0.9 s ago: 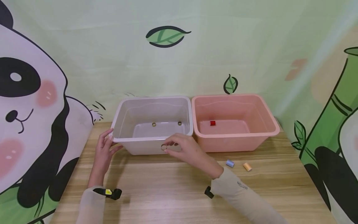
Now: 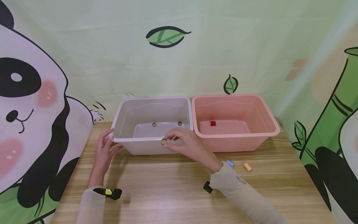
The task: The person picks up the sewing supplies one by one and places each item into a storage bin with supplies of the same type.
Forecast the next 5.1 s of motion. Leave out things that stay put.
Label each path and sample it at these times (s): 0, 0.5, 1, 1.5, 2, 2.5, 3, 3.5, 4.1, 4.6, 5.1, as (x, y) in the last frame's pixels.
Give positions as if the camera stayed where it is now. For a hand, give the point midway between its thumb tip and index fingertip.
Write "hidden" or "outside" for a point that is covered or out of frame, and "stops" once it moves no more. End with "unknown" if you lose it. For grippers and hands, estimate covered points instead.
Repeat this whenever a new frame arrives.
brass thimble ring: (164, 142) (163, 139) (163, 136) (164, 134) (163, 131) (164, 130) (165, 127) (165, 125) (164, 122) (164, 117) (164, 114)
right hand: (164, 141) (163, 139) (163, 136) (163, 134) (163, 131) (163, 130) (164, 127) (164, 126) (165, 123) (164, 119) (164, 115)

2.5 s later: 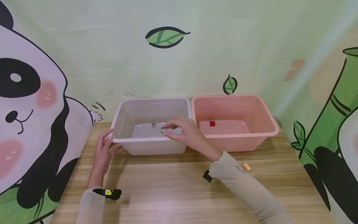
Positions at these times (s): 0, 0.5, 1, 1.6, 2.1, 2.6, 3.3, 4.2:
brass thimble ring: (163, 131) (164, 128) (164, 126) (164, 123) (164, 118) (163, 114) (163, 106) (168, 98)
right hand: (163, 130) (164, 128) (164, 127) (164, 124) (164, 119) (164, 115) (163, 108) (167, 101)

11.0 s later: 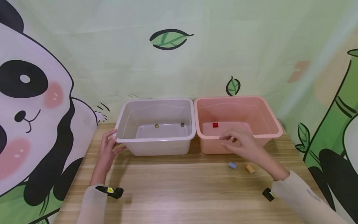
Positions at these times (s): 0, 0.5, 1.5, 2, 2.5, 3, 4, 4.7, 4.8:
right hand: (216, 140) (225, 148) (232, 156) (231, 160) (230, 162) (229, 162) (228, 162) (225, 162) (225, 161)

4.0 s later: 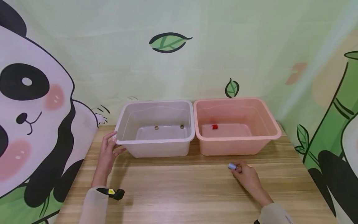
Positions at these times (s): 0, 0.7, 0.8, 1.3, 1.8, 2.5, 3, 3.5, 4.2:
light blue thread spool: (232, 167) (230, 167) (230, 166) (229, 163) (229, 162) (228, 160) (228, 159) (227, 157) (229, 153)
right hand: (227, 163) (225, 163) (224, 163) (224, 160) (224, 159) (223, 158) (223, 157) (223, 155) (226, 151)

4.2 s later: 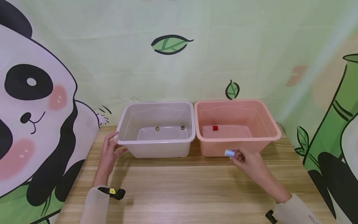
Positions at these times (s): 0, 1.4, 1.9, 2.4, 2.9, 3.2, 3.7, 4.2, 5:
light blue thread spool: (229, 154) (229, 143) (228, 143) (228, 140) (229, 138) (229, 136) (228, 135) (229, 133) (232, 130)
right hand: (226, 152) (224, 142) (223, 141) (224, 140) (224, 138) (224, 137) (224, 135) (224, 133) (227, 130)

